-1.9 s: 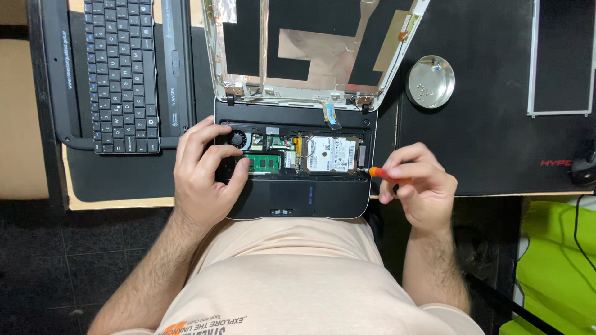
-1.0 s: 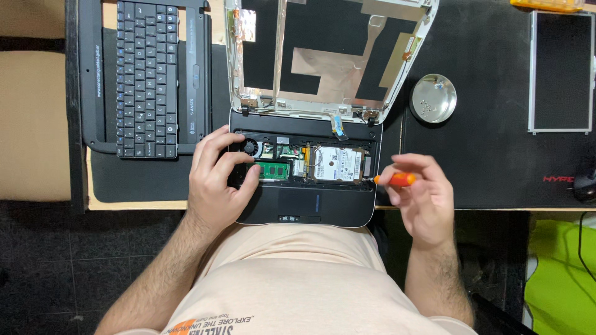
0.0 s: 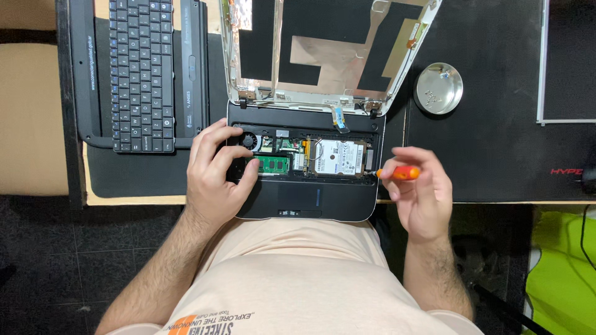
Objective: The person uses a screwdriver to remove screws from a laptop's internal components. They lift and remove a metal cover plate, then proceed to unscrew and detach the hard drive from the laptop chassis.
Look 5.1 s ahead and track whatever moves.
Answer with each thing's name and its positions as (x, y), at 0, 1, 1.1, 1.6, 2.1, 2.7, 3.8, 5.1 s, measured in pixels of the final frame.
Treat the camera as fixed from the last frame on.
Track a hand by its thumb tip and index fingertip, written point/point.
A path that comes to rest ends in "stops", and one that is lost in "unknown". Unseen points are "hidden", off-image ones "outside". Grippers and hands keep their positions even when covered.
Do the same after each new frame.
orange and red screwdriver: (395, 173) (397, 170) (395, 175) (413, 163) (495, 105) (444, 136) (313, 176) (322, 174)
right hand: (430, 170)/(398, 153) (419, 170)/(393, 149) (400, 182)/(401, 163) (444, 170)/(415, 146) (473, 94)/(486, 97) (421, 130)/(461, 116) (317, 183)/(315, 172) (346, 167)/(314, 169)

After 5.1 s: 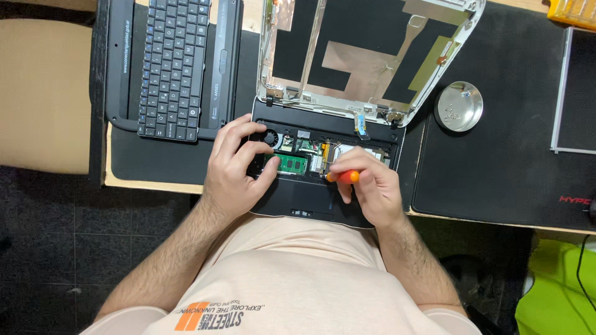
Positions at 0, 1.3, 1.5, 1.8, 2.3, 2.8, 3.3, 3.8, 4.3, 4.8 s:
orange and red screwdriver: (343, 177) (342, 176) (344, 183) (342, 171) (345, 174) (347, 166) (483, 143) (519, 124) (458, 138) (349, 129)
right hand: (367, 171)/(334, 172) (352, 180)/(329, 172) (371, 193)/(332, 157) (355, 173)/(326, 157) (347, 191)/(340, 148) (343, 170)/(331, 145) (498, 143)/(485, 133) (502, 106)/(519, 116) (438, 127)/(450, 124) (335, 132)/(354, 110)

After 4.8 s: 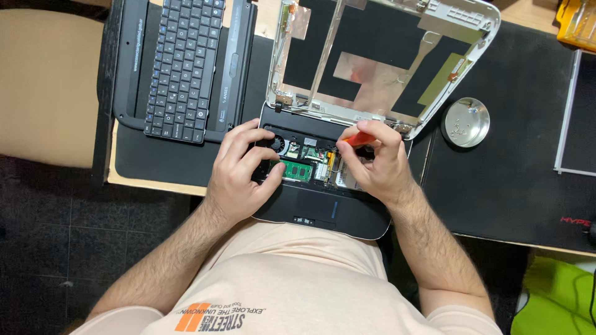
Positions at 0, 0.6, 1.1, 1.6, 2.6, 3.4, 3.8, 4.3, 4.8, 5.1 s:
right hand: (342, 141)/(363, 121) (341, 140)/(360, 125) (344, 141)/(355, 124) (359, 149)/(353, 138) (379, 145)/(360, 128) (367, 149)/(362, 130) (368, 141)/(358, 129) (381, 132)/(353, 121) (370, 148)/(364, 126) (363, 147)/(358, 113)

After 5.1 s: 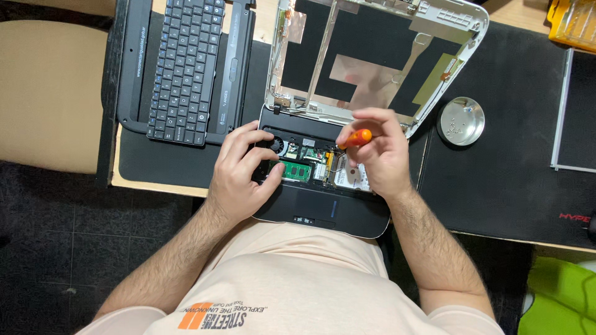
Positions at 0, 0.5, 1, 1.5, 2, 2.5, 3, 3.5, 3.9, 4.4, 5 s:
left hand: (282, 162)/(276, 159) (282, 162)/(277, 159) (282, 162)/(277, 159) (282, 162)/(276, 159) (282, 161)/(276, 158) (282, 161)/(277, 158) (282, 162)/(277, 159) (285, 166)/(267, 123) (287, 165)/(287, 148) (286, 165)/(284, 154) (287, 165)/(284, 157)
right hand: (360, 145)/(355, 113) (375, 130)/(362, 110) (371, 130)/(359, 111) (365, 141)/(347, 112) (349, 156)/(354, 127) (346, 140)/(350, 125) (356, 137)/(358, 120) (353, 138)/(355, 123) (355, 138)/(346, 116) (352, 150)/(355, 129) (358, 140)/(362, 126)

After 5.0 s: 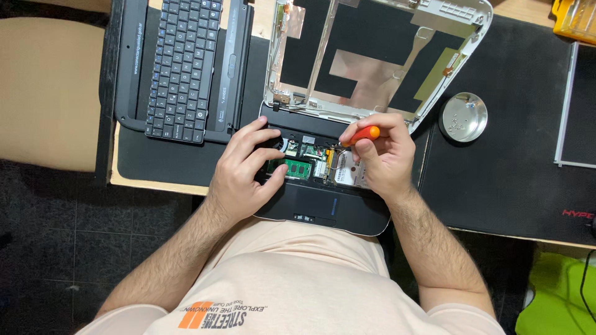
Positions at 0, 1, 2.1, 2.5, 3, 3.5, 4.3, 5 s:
orange and red screwdriver: (360, 136) (356, 136) (376, 136) (509, 132) (530, 135) (449, 170) (339, 175) (328, 171)
left hand: (286, 163)/(284, 155) (286, 164)/(283, 156) (286, 163)/(283, 156) (285, 164)/(281, 159) (284, 166)/(280, 160) (283, 164)/(279, 159) (316, 185)/(317, 175) (315, 184)/(317, 175)
right hand: (359, 138)/(362, 123) (358, 139)/(350, 123) (398, 138)/(381, 118) (473, 122)/(498, 116) (510, 118)/(518, 125) (435, 166)/(418, 159) (337, 180)/(332, 164) (332, 174)/(333, 163)

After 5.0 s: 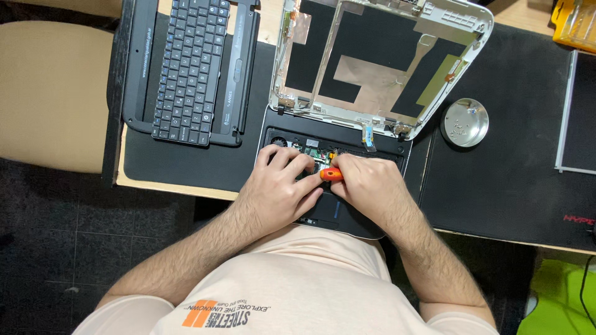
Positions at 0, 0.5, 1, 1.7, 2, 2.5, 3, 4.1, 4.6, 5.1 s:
orange and red screwdriver: (332, 174) (338, 180) (339, 184) (398, 172) (398, 171) (355, 179) (347, 182) (350, 184) (350, 185) (355, 182)
left hand: (319, 186)/(321, 178) (321, 187)/(321, 173) (322, 176)/(322, 175) (331, 179)/(328, 175) (321, 189)/(319, 182) (320, 192)/(322, 179) (322, 193)/(323, 179) stops
right hand: (335, 177)/(337, 166) (332, 181)/(333, 169) (327, 185)/(331, 174) (389, 171)/(377, 169) (397, 170)/(382, 157) (337, 176)/(356, 164) (332, 181)/(346, 173) (364, 192)/(356, 176) (380, 180)/(349, 182) (372, 190)/(364, 169)

